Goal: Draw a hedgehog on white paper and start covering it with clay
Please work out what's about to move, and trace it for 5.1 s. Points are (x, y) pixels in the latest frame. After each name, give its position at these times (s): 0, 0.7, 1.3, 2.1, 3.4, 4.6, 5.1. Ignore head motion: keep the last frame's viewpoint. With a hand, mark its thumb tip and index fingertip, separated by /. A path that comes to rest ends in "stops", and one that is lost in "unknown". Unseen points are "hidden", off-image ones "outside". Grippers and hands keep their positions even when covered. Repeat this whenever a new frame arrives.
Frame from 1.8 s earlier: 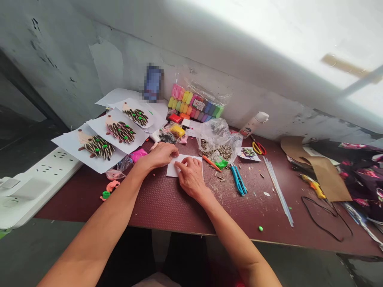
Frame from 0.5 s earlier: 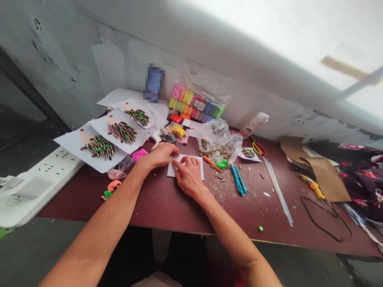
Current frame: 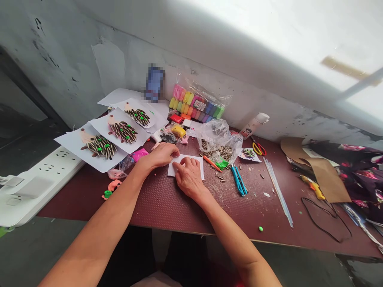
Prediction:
right hand: (177, 170)/(173, 165) (179, 170)/(174, 163) (186, 166)/(181, 161) (182, 171)/(177, 169) (185, 169)/(182, 169) (183, 171)/(181, 173) (184, 171)/(182, 173)

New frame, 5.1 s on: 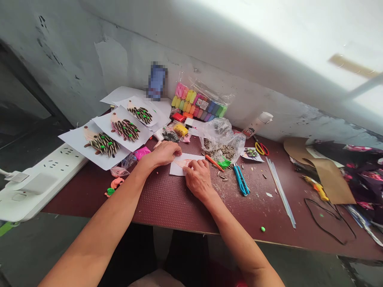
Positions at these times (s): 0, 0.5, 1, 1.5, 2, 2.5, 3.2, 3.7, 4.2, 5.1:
right hand: (186, 169)/(184, 172) (185, 170)/(184, 172) (184, 170)/(181, 169) (184, 170)/(181, 168) (188, 168)/(184, 166) (188, 169)/(183, 166) (188, 167)/(183, 164) (190, 165)/(182, 161) (189, 165)/(179, 159) (201, 163)/(192, 156)

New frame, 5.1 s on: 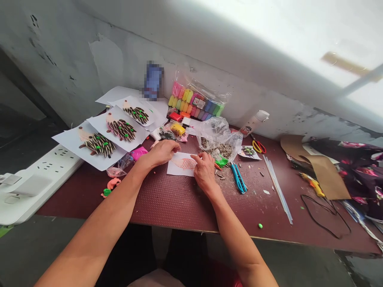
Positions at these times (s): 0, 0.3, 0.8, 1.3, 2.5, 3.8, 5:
left hand: (172, 151)/(178, 152) (169, 148)/(177, 148) (168, 150)/(175, 150) (168, 152)/(175, 151) (170, 151)/(175, 153) (169, 151)/(175, 152) (165, 148)/(169, 143)
right hand: (198, 162)/(190, 155) (193, 164)/(184, 159) (177, 168)/(173, 161) (175, 168)/(172, 163) (183, 162)/(181, 164) (175, 175)/(177, 165) (179, 167)/(181, 161)

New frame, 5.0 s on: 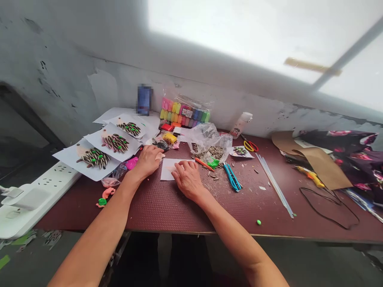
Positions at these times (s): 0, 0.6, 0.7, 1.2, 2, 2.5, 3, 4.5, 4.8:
peach clay packet: (160, 156) (160, 159) (161, 159) (159, 162) (159, 159) (161, 154) (162, 157) (173, 161) (156, 148)
left hand: (158, 156)/(162, 152) (163, 153)/(162, 154) (164, 153)/(162, 156) (165, 153)/(166, 154) (164, 149)/(165, 152) (165, 150)/(165, 142) (170, 148)/(167, 152) (175, 157)/(178, 155) (154, 145)/(157, 144)
right hand: (172, 172)/(174, 167) (172, 174)/(173, 173) (176, 174)/(172, 171) (189, 167)/(183, 168) (188, 168)/(182, 169) (188, 167)/(186, 167) (184, 166)/(185, 171) (183, 162)/(182, 169) (187, 164)/(181, 162)

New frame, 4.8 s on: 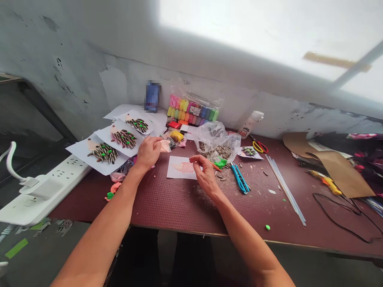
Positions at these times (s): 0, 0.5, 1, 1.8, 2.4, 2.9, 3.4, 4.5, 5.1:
peach clay packet: (164, 146) hidden hidden (154, 153) stops
small clear plastic bag: hidden hidden hidden (181, 145) (182, 145) (186, 150) (189, 159) stops
black clay packet: (170, 142) (170, 142) (170, 142) (188, 156) (186, 152) (176, 148) (165, 144) stops
left hand: (161, 142)/(164, 141) (160, 148)/(163, 139) (160, 145)/(159, 140) (183, 151)/(182, 145) (185, 149)/(183, 144) (184, 155)/(184, 150) (188, 158)/(190, 156) (189, 156)/(188, 153) (189, 159)/(187, 156)
right hand: (194, 163)/(188, 161) (188, 164)/(184, 165) (190, 163)/(187, 164) (177, 172)/(185, 182) (182, 169)/(187, 178) (193, 159)/(192, 168) (196, 158)/(193, 162) (196, 159)/(197, 160) (196, 162)/(191, 160)

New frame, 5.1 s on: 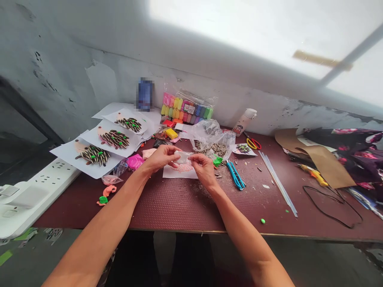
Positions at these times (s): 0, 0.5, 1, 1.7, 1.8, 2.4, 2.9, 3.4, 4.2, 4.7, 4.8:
small clear plastic bag: (183, 158) (183, 158) (182, 158) (181, 153) (181, 154) (182, 159) (184, 162) (182, 156) (174, 150) (160, 159) (160, 161)
white clay piece: hidden hidden hidden hidden hidden hidden hidden (190, 161) (202, 153) (187, 159) (187, 159)
left hand: (185, 158)/(183, 154) (183, 157)/(180, 158) (183, 158)/(183, 156) (180, 153)/(179, 149) (180, 153)/(180, 149) (186, 160)/(185, 156) (186, 162)/(186, 165) (184, 156)/(183, 153) (173, 144)/(174, 143) (167, 150)/(173, 148) (168, 151)/(173, 149)
right hand: (192, 161)/(187, 159) (187, 162)/(185, 155) (182, 163)/(182, 159) (192, 161)/(183, 156) (191, 163)/(182, 157) (183, 164)/(183, 159) (183, 165)/(184, 166) (187, 162)/(187, 165) (206, 147)/(197, 155) (190, 159)/(187, 164) (189, 159)/(186, 163)

